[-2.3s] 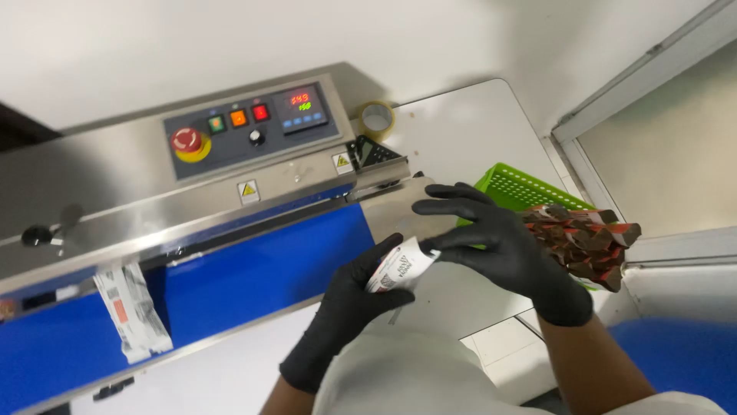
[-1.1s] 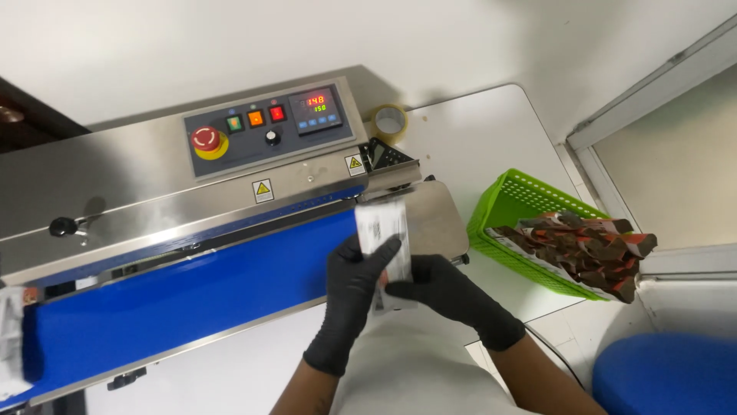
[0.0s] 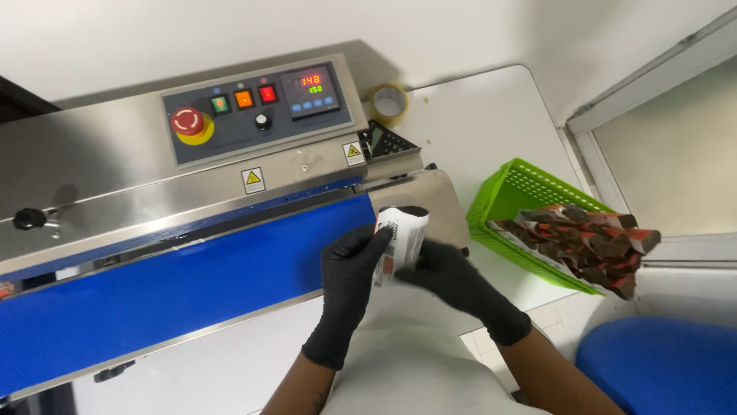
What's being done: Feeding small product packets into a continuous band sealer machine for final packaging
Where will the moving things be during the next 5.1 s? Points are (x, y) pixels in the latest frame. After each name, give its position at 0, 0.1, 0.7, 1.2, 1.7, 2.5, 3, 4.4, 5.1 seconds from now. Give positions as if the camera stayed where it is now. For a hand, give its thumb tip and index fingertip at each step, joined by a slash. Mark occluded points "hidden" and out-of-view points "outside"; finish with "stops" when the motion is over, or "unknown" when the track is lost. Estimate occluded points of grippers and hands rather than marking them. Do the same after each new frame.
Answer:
white and orange packet: (397, 244) (397, 235) (376, 177) (339, 203) (339, 203) (339, 203) (339, 203) hidden hidden
white and orange packet: hidden hidden hidden hidden (512, 218) (395, 218) (344, 231) (344, 231) hidden
white and orange packet: hidden hidden hidden hidden hidden hidden hidden (390, 212) (317, 233)
left hand: (392, 233)/(386, 226) (391, 229)/(384, 224) (369, 188)/(372, 191) (301, 216)/(302, 213) (345, 234)/(340, 219) (386, 183)/(381, 189) (307, 217)/(306, 219) (371, 189)/(370, 195) (282, 250)/(282, 245)
right hand: (394, 274)/(398, 254) (404, 247)/(405, 224) (394, 186)/(399, 187) (374, 193)/(376, 190) (515, 216)/(515, 218) (402, 186)/(407, 186) (372, 189)/(373, 185) (395, 185)/(399, 185) (532, 203)/(545, 188)

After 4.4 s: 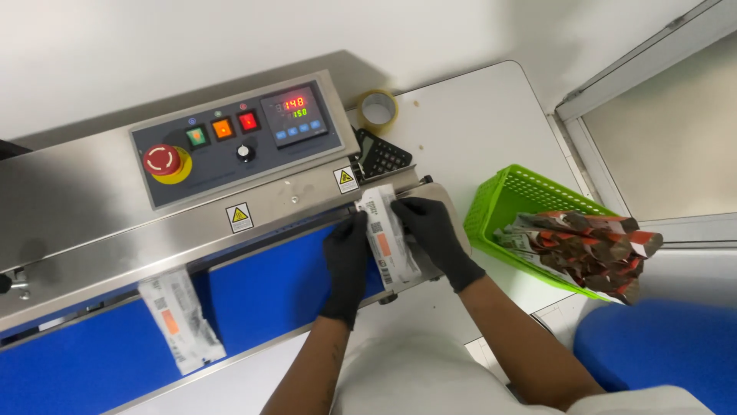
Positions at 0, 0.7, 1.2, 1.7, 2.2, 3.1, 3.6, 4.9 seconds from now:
white and orange packet: (388, 237) (314, 265) (314, 265) (314, 265) (314, 265) (314, 265) hidden hidden
white and orange packet: hidden hidden outside outside outside (471, 395) (424, 292) (325, 276)
left hand: (367, 212)/(366, 217) (278, 288)/(278, 280) (486, 315)/(479, 254) (463, 371)/(451, 342) (429, 311)/(411, 277) (428, 268)/(413, 249) (403, 233)/(396, 239) (300, 292)/(289, 278)
right hand: (391, 205)/(395, 204) (532, 215)/(545, 200) (503, 297)/(508, 281) (500, 276)/(502, 274) (455, 291)/(463, 284) (397, 326)/(393, 281) (413, 236)/(413, 222) (544, 234)/(539, 245)

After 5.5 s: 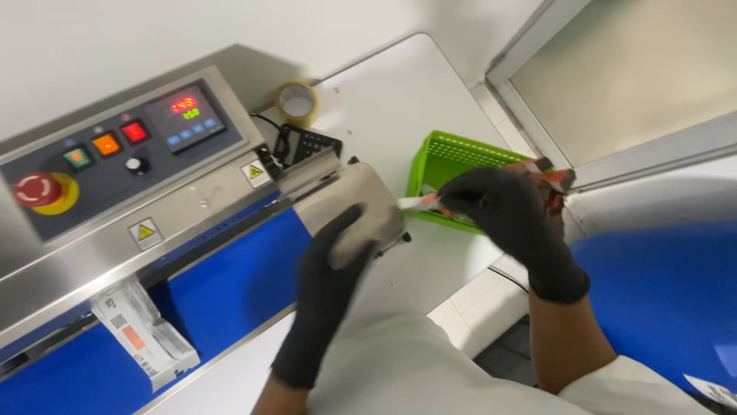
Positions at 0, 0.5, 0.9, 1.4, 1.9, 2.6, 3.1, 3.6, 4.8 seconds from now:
white and orange packet: (424, 204) (279, 197) (266, 221) (242, 259) outside outside outside hidden hidden
white and orange packet: hidden (432, 200) (432, 200) (433, 199) (439, 220) (319, 225) (270, 240) (241, 271) outside
white and orange packet: hidden hidden hidden hidden hidden hidden hidden (512, 172) (267, 209)
left hand: (373, 242)/(357, 210) (326, 201)/(319, 202) (276, 209)/(278, 214) (215, 281)/(209, 271) (361, 242)/(345, 213) (317, 202)/(313, 204) (242, 245)/(245, 240) (200, 289)/(209, 283) (341, 206)/(334, 204)
right hand: (441, 204)/(442, 189) (335, 190)/(343, 187) (294, 198)/(302, 194) (417, 208)/(427, 185) (416, 211)/(412, 205) (342, 195)/(346, 193) (296, 204)/(300, 199) (509, 176)/(517, 161) (354, 216)/(354, 176)

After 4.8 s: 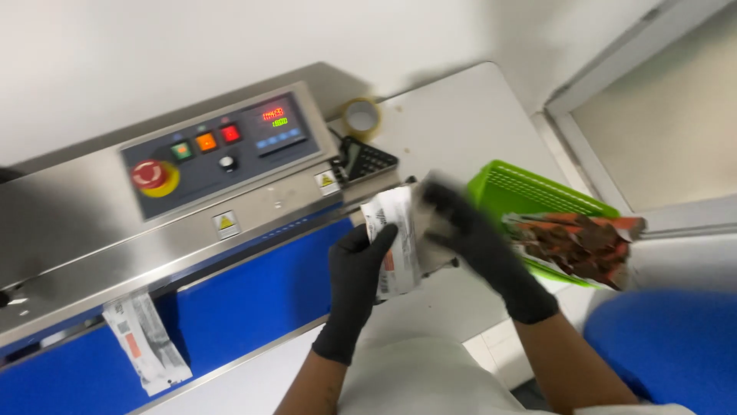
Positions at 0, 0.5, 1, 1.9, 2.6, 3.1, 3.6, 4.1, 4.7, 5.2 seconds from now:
white and orange packet: (391, 243) (367, 236) (360, 210) (154, 281) (154, 281) (154, 281) (154, 281) hidden hidden hidden
white and orange packet: hidden hidden hidden hidden (460, 278) (364, 215) (318, 251) stops
white and orange packet: hidden hidden hidden hidden hidden hidden hidden (556, 223) (411, 243) (346, 206)
left hand: (402, 228)/(394, 225) (397, 221)/(380, 211) (377, 211)/(371, 215) (278, 282)/(263, 272) (429, 240)/(422, 231) (364, 209)/(363, 215) (283, 263)/(286, 261) (320, 269)/(322, 262) (399, 223)/(390, 223) (363, 207)/(359, 212)
right hand: (415, 241)/(420, 201) (376, 280)/(379, 269) (393, 212)/(395, 208) (474, 216)/(479, 202) (443, 232)/(447, 205) (386, 205)/(391, 204) (377, 208)/(378, 205) (545, 222)/(541, 218) (411, 234)/(414, 225) (377, 203)/(384, 203)

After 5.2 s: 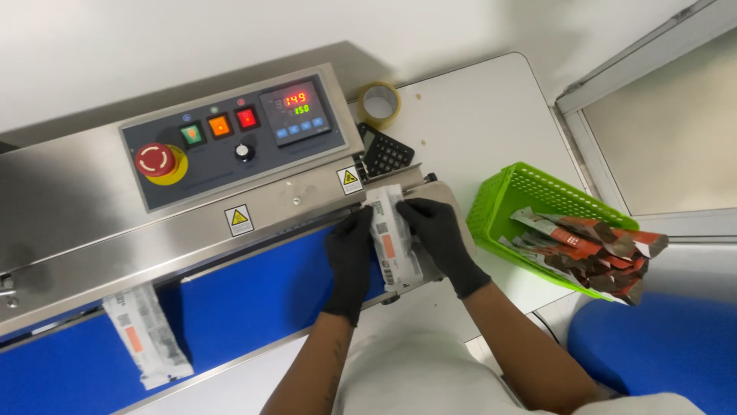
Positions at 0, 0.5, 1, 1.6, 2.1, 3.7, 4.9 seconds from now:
white and orange packet: (393, 237) (374, 286) (374, 286) (374, 286) (374, 286) hidden hidden
white and orange packet: hidden hidden (550, 231) (444, 246) (423, 248) (301, 268) (301, 268)
left hand: (378, 207)/(371, 211) (280, 271)/(280, 268) (343, 277)/(337, 259) (469, 285)/(453, 258) (443, 274)/(434, 243) (240, 297)/(250, 283) (423, 237)/(411, 236)
right hand: (392, 203)/(398, 203) (449, 204)/(448, 197) (563, 236)/(566, 234) (500, 309)/(513, 235) (415, 294)/(412, 286) (553, 223)/(568, 209) (434, 236)/(432, 224)

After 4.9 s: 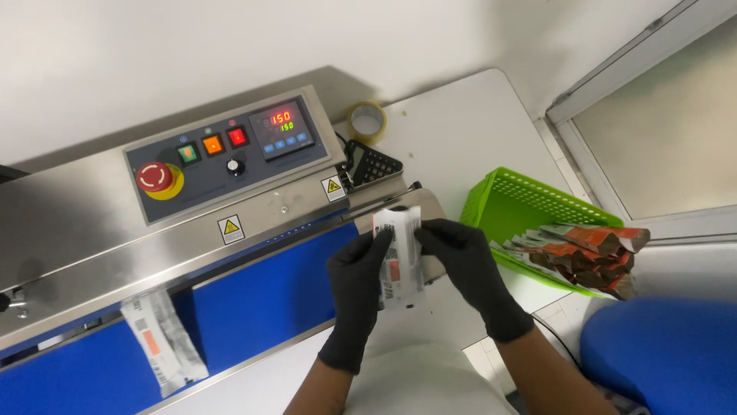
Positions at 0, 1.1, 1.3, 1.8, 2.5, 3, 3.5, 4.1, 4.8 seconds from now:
white and orange packet: (398, 258) (281, 276) (273, 285) (89, 326) (89, 326) (89, 326) hidden hidden hidden
white and orange packet: hidden hidden (548, 253) (457, 268) (384, 244) (333, 266) (299, 286) (215, 337) (215, 337)
white and orange packet: hidden hidden hidden hidden hidden hidden (580, 228) (415, 251) (390, 252)
left hand: (399, 233)/(389, 234) (232, 328)/(234, 312) (268, 300)/(261, 286) (473, 280)/(467, 251) (365, 220)/(365, 222) (288, 256)/(284, 262) unknown
right hand: (411, 233)/(410, 223) (526, 240)/(536, 223) (559, 254)/(562, 256) (482, 266)/(482, 254) (389, 215)/(391, 215) (378, 218)/(379, 217) (593, 237)/(595, 229) (447, 287)/(455, 224) (399, 222)/(402, 217)

